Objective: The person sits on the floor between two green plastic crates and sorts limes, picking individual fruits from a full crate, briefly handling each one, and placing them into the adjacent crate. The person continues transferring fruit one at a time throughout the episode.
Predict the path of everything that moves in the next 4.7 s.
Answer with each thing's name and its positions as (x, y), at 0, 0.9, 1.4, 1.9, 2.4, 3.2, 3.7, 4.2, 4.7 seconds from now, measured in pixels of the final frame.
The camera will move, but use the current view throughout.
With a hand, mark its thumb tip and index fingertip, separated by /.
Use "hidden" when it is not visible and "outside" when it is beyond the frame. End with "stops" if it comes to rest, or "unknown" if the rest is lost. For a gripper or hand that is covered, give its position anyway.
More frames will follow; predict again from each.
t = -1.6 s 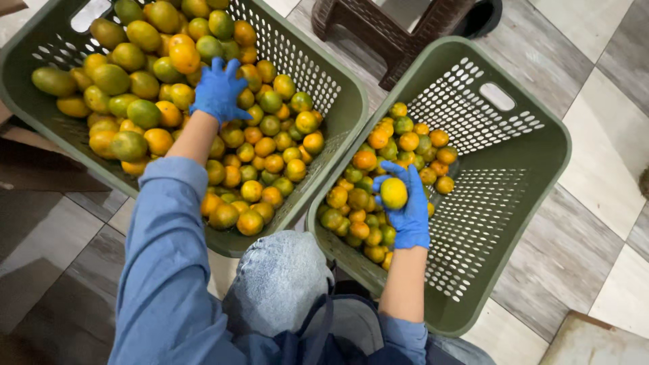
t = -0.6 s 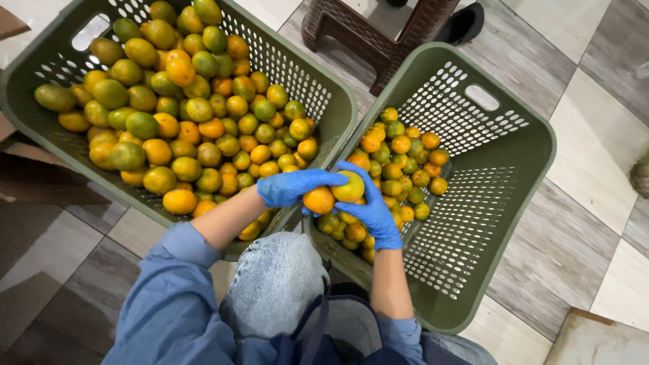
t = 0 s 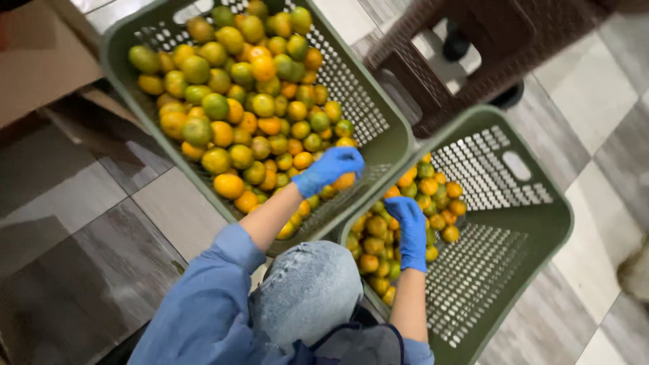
orange lime: (344, 179) (350, 153) (406, 218) (398, 223) hidden hidden hidden hidden hidden
yellow lime: hidden (366, 130) (427, 204) (420, 208) hidden hidden hidden hidden hidden
green lime: hidden hidden hidden hidden (347, 128) (370, 190) (386, 218) hidden hidden
yellow-orange lime: hidden hidden hidden hidden (365, 149) (405, 195) (401, 210) hidden hidden
left hand: (365, 163)/(366, 167) (360, 120)/(369, 114) (354, 145)/(350, 110) (328, 136)/(324, 115) (341, 114)/(360, 136) (373, 183)/(389, 183) (392, 236)/(404, 201) (313, 150)/(308, 132) (326, 137)/(326, 130)
right hand: (401, 203)/(394, 201) (370, 147)/(354, 134) (419, 206)/(422, 195) (437, 217)/(411, 200) (408, 205)/(435, 192) (425, 209)/(407, 184) (414, 213)/(392, 195) (415, 202)/(406, 194) (406, 192)/(392, 183)

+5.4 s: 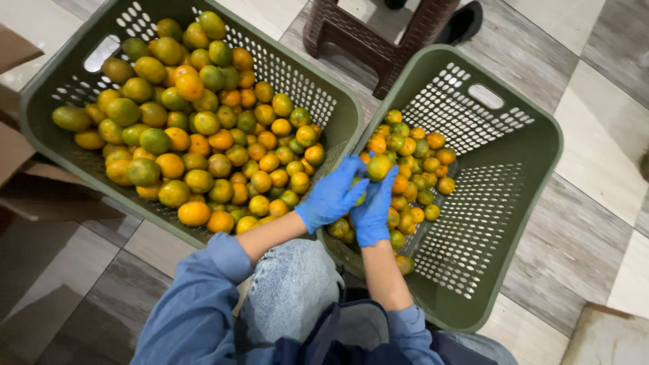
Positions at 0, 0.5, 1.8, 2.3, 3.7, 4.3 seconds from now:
green lime: hidden hidden (295, 141) (376, 160) hidden hidden
yellow lime: hidden hidden (317, 126) (353, 179) hidden hidden
yellow-green lime: hidden hidden hidden hidden (304, 129) (380, 171)
left hand: (366, 185)/(365, 171) (317, 129)/(292, 107) (308, 120)/(322, 111) (369, 181)/(371, 155) (297, 121)/(319, 138) (380, 213)/(390, 176)
right hand: (394, 173)/(368, 158) (408, 175)/(392, 175) (365, 160)/(363, 148) (391, 165)/(371, 149) (369, 161)/(370, 144) (387, 163)/(370, 154)

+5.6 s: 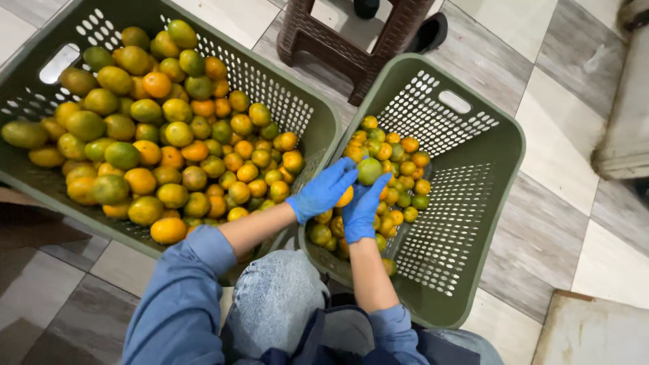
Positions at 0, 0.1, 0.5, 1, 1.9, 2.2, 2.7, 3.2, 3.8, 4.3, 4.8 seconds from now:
green lime: (369, 170) (368, 172) (349, 171) hidden hidden hidden hidden hidden hidden hidden hidden
yellow-green lime: hidden hidden hidden hidden hidden (232, 111) (316, 158) (366, 169) hidden hidden hidden
yellow-orange lime: hidden hidden hidden hidden hidden (242, 153) (321, 190) (358, 182) hidden hidden hidden
yellow-orange lime: hidden hidden hidden hidden hidden hidden hidden hidden hidden (329, 180) (365, 186)
left hand: (352, 178)/(353, 175) (349, 183)/(351, 167) (337, 179)/(345, 160) (199, 117)/(158, 83) (211, 118)/(188, 91) (210, 103)/(241, 106) (318, 161)/(317, 141) (269, 142)/(254, 125) (223, 150)/(210, 136) (326, 186)/(328, 173) (318, 176)/(310, 145)
right hand: (389, 175)/(362, 157) (386, 177)/(357, 158) (364, 174)/(344, 161) (374, 170)/(367, 164) (361, 164)/(351, 159) (350, 162)/(339, 151) (357, 174)/(335, 153) (383, 171)/(363, 156) (379, 167)/(359, 157) (319, 192)/(342, 157) (381, 178)/(363, 167)

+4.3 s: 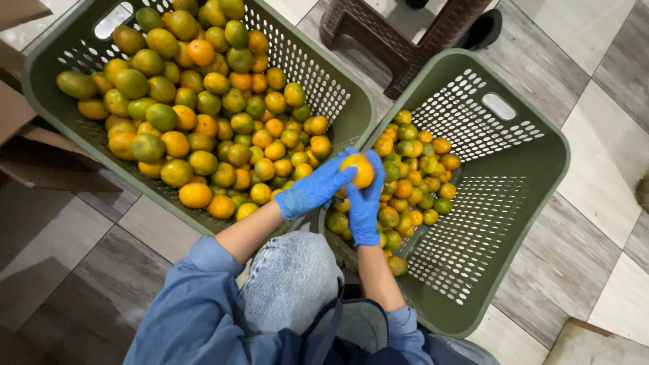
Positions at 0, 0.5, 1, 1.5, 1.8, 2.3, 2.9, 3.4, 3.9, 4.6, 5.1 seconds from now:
yellow-orange lime: (357, 170) (390, 182) hidden hidden hidden hidden hidden hidden hidden hidden hidden
yellow-orange lime: hidden hidden hidden (305, 149) (324, 135) (379, 183) hidden hidden hidden hidden hidden
yellow-green lime: hidden hidden hidden hidden (349, 133) (394, 166) hidden hidden hidden hidden hidden
yellow-green lime: hidden hidden hidden hidden hidden hidden hidden (319, 144) (342, 178) (365, 182) (396, 177)
mottled yellow lime: hidden hidden hidden hidden hidden hidden hidden hidden (359, 150) (389, 166) hidden
left hand: (353, 177)/(356, 163) (346, 165)/(343, 133) (314, 182)/(313, 160) (312, 165)/(316, 139) (316, 139)/(336, 125) (378, 199)/(390, 170) (330, 155)/(320, 119) (330, 158)/(330, 128) (355, 148)/(367, 160) (376, 198)/(369, 163) (331, 137)/(318, 119)
right hand: (347, 181)/(374, 149) (408, 176)/(390, 163) (414, 167)/(400, 157) (400, 159)/(383, 148) (364, 166)/(384, 138) (407, 173)/(382, 153) (420, 170)/(410, 161) (403, 164)/(389, 155) (379, 167)/(389, 137) (415, 173)/(381, 142) (416, 177)/(404, 163)

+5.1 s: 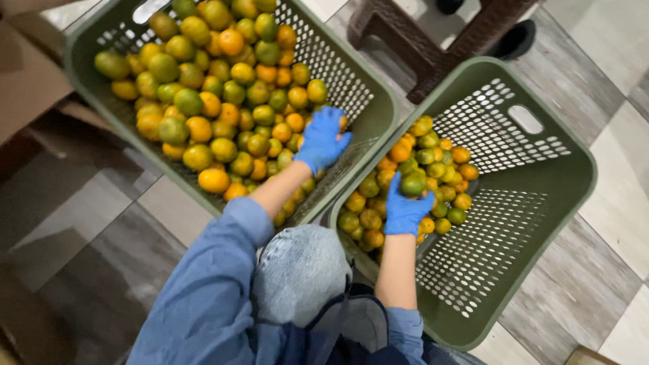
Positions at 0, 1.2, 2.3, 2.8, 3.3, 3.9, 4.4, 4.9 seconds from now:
yellow lime: hidden hidden hidden hidden (344, 163) (414, 178) hidden hidden
left hand: (351, 137)/(340, 118) (352, 118)/(367, 147) (292, 152)/(275, 141) (330, 153)/(323, 145) (367, 143)/(380, 143) (347, 125)/(341, 106) (294, 136)/(292, 122) (308, 198)/(299, 181)
right hand: (433, 185)/(422, 170) (385, 164)/(398, 145) (449, 179)/(437, 167) (440, 175)/(421, 160) (406, 163)/(402, 144) (433, 182)/(421, 166) (445, 181)/(432, 167) (442, 178)/(423, 161)

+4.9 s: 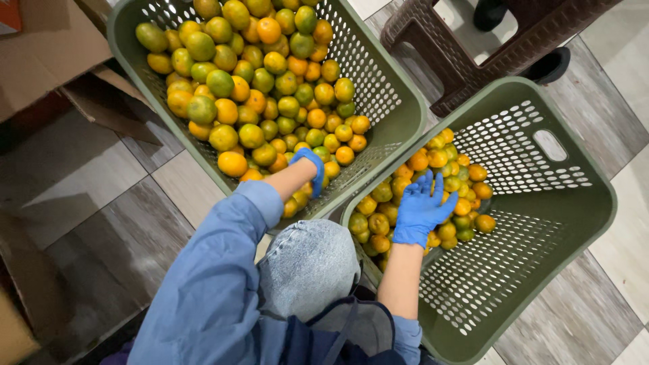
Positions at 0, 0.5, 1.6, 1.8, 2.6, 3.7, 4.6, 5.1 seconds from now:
yellow lime: hidden (354, 182) (411, 169) hidden hidden hidden hidden hidden
yellow-orange lime: hidden (385, 173) (417, 201) (440, 191) hidden hidden hidden hidden
yellow lime: hidden hidden hidden hidden hidden hidden (378, 192) (394, 178)
left hand: (319, 195)/(312, 177) (379, 153)/(385, 181) (372, 143)/(377, 118) (327, 182)/(320, 166) (310, 205)/(311, 182) (289, 194)/(285, 180) (378, 210)/(398, 180) (384, 170)/(403, 172)
right hand: (457, 194)/(440, 175) (390, 185)/(403, 157) (445, 195)/(431, 166) (460, 204)/(450, 177) (453, 190)/(434, 167) (448, 180)/(427, 161) (439, 186)/(406, 164) (448, 193)/(417, 164)

